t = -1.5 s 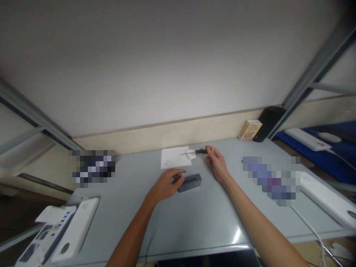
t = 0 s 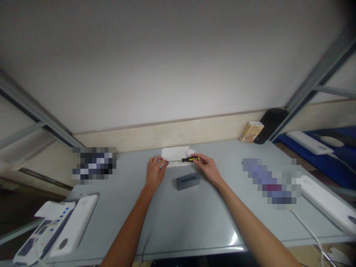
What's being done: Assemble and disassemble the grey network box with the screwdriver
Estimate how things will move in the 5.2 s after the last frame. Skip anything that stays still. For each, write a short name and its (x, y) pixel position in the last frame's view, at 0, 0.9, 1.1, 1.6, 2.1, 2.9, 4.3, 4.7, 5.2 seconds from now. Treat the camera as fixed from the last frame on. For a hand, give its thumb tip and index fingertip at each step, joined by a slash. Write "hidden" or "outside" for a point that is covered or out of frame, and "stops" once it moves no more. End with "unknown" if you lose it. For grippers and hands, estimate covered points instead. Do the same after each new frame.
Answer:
black and yellow screwdriver: (185, 159) (187, 159) (187, 159) (190, 158) (209, 153) (213, 159) (182, 159) stops
left hand: (167, 163)/(168, 162) (168, 163)/(169, 162) (168, 164)/(170, 163) (171, 164)/(172, 164) (176, 171)/(180, 162) (190, 187)/(191, 174) (164, 163)/(164, 164) stops
right hand: (193, 161)/(192, 156) (196, 160)/(193, 156) (196, 159)/(194, 155) (198, 156)/(195, 153) (223, 146)/(216, 146) (226, 148)/(219, 150) (190, 155)/(190, 155) stops

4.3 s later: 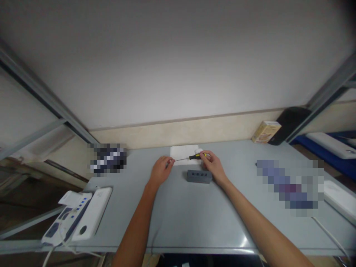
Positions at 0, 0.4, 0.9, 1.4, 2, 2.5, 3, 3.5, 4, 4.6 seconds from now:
black and yellow screwdriver: (192, 157) (191, 158) (193, 157) (195, 155) (208, 158) (198, 159) (207, 157) (214, 156) (224, 166) (223, 177)
left hand: (174, 161)/(174, 162) (174, 163)/(174, 161) (175, 162)/(176, 162) (178, 160)/(179, 161) (189, 172)/(191, 168) (190, 172)/(190, 170) (190, 170)/(189, 172) (193, 175)/(192, 168) (192, 172)/(194, 168) (190, 186)/(195, 188)
right hand: (201, 154)/(200, 154) (200, 155)/(200, 155) (202, 154)/(200, 154) (206, 152)/(203, 151) (219, 148)/(215, 147) (203, 154)/(195, 148) (214, 148)/(214, 149) (225, 149)/(220, 153) (229, 152)/(227, 157) (221, 168)/(220, 171)

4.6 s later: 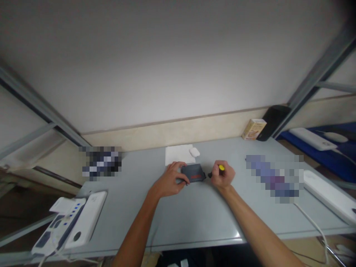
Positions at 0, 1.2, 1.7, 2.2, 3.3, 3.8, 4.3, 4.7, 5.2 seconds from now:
black and yellow screwdriver: (215, 173) (217, 170) (217, 174) (217, 179) (218, 180) (219, 180) (218, 179) (219, 179) (220, 157)
left hand: (185, 184)/(190, 186) (188, 182)/(191, 185) (172, 161)/(174, 159) (195, 184)/(198, 171) (194, 184)/(199, 174) (196, 184)/(201, 177) (197, 183)/(201, 177) (198, 183)/(201, 174) (193, 167)/(195, 167)
right hand: (213, 165)/(213, 167) (221, 160)/(218, 164) (218, 166)/(216, 168) (220, 173)/(217, 174) (220, 174)/(218, 175) (222, 174)/(220, 175) (222, 173)/(219, 175) (222, 173)/(220, 175) (228, 148)/(225, 148)

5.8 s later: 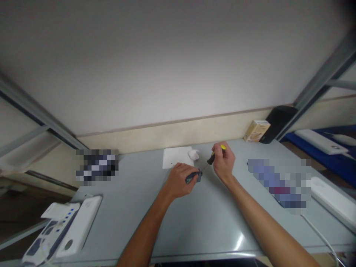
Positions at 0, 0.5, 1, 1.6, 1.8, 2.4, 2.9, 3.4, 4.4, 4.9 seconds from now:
black and yellow screwdriver: (212, 159) (204, 156) (206, 158) (206, 156) (207, 157) (208, 157) (209, 157) (209, 158) (210, 157) (212, 153)
right hand: (216, 145)/(213, 151) (200, 151)/(195, 143) (204, 155)/(206, 149) (214, 149)/(209, 142) (208, 153)/(209, 144) (216, 153)/(218, 145) (216, 153)/(217, 145) (216, 153)/(217, 146) (218, 152)/(220, 145) (221, 148)/(225, 141)

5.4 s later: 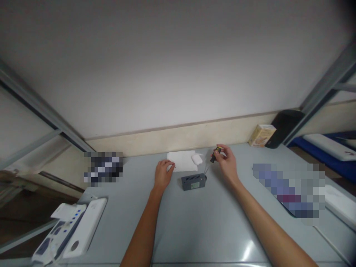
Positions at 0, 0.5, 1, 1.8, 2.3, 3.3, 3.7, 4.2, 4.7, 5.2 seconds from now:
grey network box: (194, 182) (194, 182) (204, 195) (198, 188) (198, 188) (198, 183) (199, 183) stops
black and yellow screwdriver: (214, 158) (213, 157) (212, 157) (205, 156) (206, 156) (215, 155) (214, 158) (206, 157) stops
left hand: (173, 165)/(175, 164) (181, 166)/(184, 166) (204, 202)/(212, 193) (187, 168)/(187, 166) (174, 164)/(174, 163) (192, 174)/(194, 176) (198, 198)/(202, 182) (184, 168)/(193, 171) (187, 175)/(190, 175) (188, 177)/(190, 176)
right hand: (214, 151)/(218, 146) (216, 150)/(221, 146) (215, 150)/(219, 147) (211, 152)/(215, 150) (213, 150)/(215, 147) (222, 147)/(224, 147) (220, 148)/(219, 144) (212, 152)/(215, 145) (208, 155)/(212, 148) (209, 155)/(212, 148)

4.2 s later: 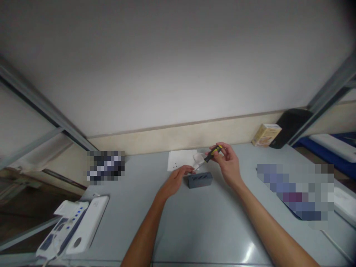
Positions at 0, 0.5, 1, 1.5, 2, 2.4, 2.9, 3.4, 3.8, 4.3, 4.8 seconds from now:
left hand: (186, 167)/(195, 171) (189, 175)/(192, 175) (189, 176)/(192, 175) stops

